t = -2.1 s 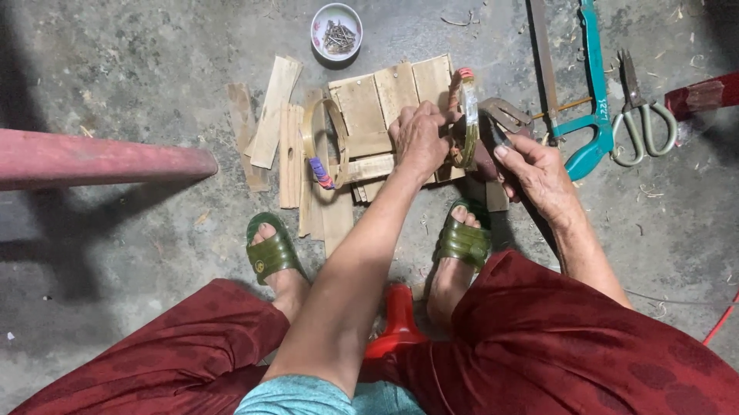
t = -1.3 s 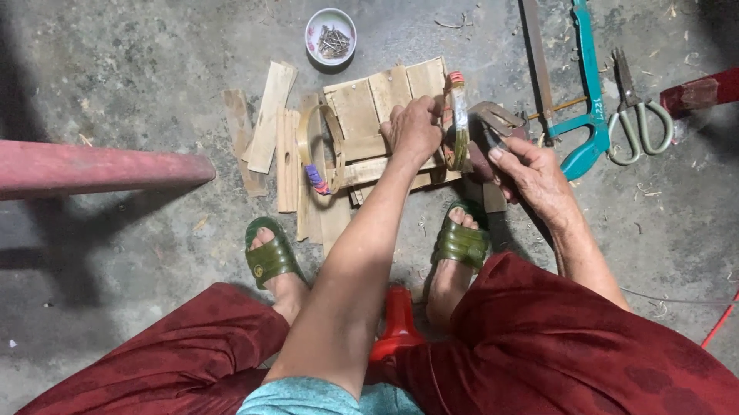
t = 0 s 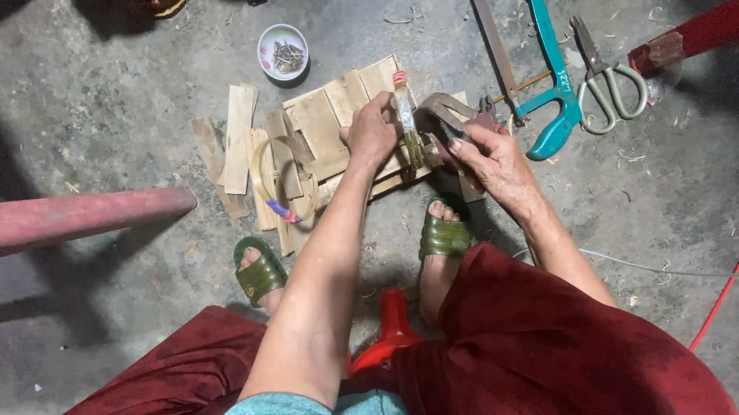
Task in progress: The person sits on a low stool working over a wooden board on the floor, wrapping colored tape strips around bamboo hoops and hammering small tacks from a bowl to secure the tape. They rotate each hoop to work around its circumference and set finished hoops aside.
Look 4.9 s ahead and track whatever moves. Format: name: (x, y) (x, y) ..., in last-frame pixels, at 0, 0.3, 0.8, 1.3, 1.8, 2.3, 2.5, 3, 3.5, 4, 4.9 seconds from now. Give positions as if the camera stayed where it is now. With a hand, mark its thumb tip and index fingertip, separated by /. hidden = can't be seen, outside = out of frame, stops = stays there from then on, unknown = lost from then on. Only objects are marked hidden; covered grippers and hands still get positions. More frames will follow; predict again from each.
claw hammer: (476, 148) (467, 150) (494, 160) (497, 199) (520, 148) (519, 154) (519, 154) (519, 154) (519, 154) (531, 132) (537, 158)
frame of two bamboo hoops joined by a slat: (341, 179) (341, 188) (356, 178) (400, 190) (404, 193) (407, 185) (407, 183) (413, 165) (392, 144) (386, 147) (375, 143)
left hand: (408, 121)/(404, 108) (393, 123)/(396, 110) (397, 120)/(393, 114) (383, 121)/(375, 117) (385, 124)/(375, 121) (392, 118)/(376, 111) (397, 130)/(382, 120) (394, 185)/(398, 168) (398, 174)/(391, 154) (393, 174)/(383, 148) (389, 182)/(372, 157)
right hand: (456, 143)/(460, 163) (450, 144)/(451, 156) (470, 150)/(466, 167) (468, 208)/(476, 203) (495, 155)/(513, 136) (429, 179)/(430, 185) (406, 195)/(410, 197) (412, 185)/(412, 185) (420, 158)/(419, 156) (522, 164)/(539, 160) (509, 145)/(519, 123)

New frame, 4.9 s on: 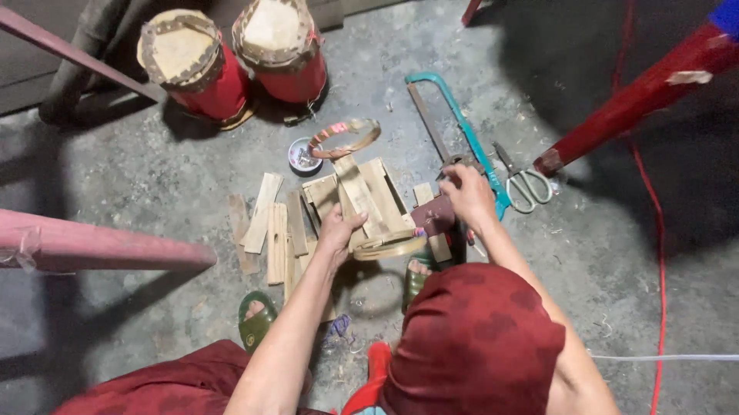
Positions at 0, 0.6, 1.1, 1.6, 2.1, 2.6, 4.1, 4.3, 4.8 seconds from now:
claw hammer: (461, 196) (478, 195) stops
frame of two bamboo hoops joined by a slat: (357, 191) (343, 198) (350, 201) (356, 215) (362, 209) (366, 203) (372, 209) (371, 208) (364, 203)
loose wooden slat: hidden hidden (336, 198) (338, 213) (334, 201) (346, 200) (365, 193) (364, 192) (356, 190)
left hand: (366, 215)/(355, 204) (349, 219)/(342, 206) (354, 230)/(348, 210) (357, 241)/(347, 222) (336, 206)/(343, 204) (358, 222)/(353, 210) (358, 220)/(359, 209) (356, 217)/(354, 209) (313, 205)/(325, 204)
right hand: (440, 186)/(444, 174) (502, 120)/(496, 112) (402, 189)/(390, 165) (348, 217)/(353, 213) (355, 202)/(360, 200) (359, 202)/(363, 196) (391, 173)/(393, 168) (392, 171)/(394, 165) (389, 167)/(393, 164)

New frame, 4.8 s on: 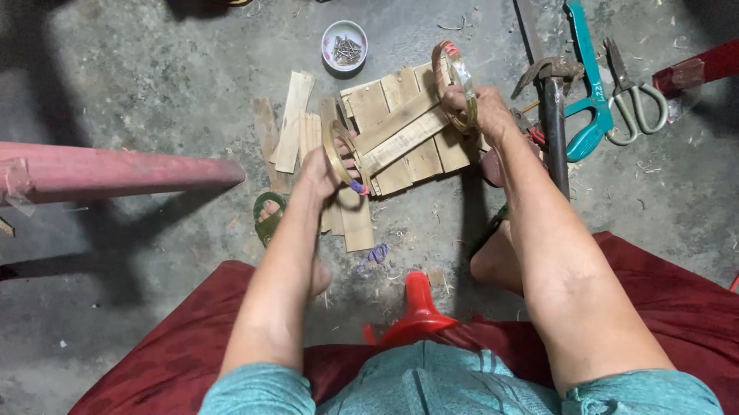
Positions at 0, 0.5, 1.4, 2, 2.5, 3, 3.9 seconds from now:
frame of two bamboo hoops joined by a slat: (404, 141) (398, 131) (393, 135) (385, 143) stops
loose wooden slat: (395, 122) (395, 111) (393, 114) (386, 123) stops
left hand: (338, 137)/(352, 136) (352, 135)/(344, 124) (340, 133)/(327, 122) (433, 130)/(422, 98) (425, 135)/(434, 102) (424, 138)/(437, 114) (435, 132)/(441, 103)
right hand: (445, 96)/(449, 90) (445, 100)/(450, 106) (449, 119)/(450, 105) (449, 123)/(449, 112) (452, 126)/(456, 110) (449, 115)/(446, 111) (446, 102)/(450, 98)

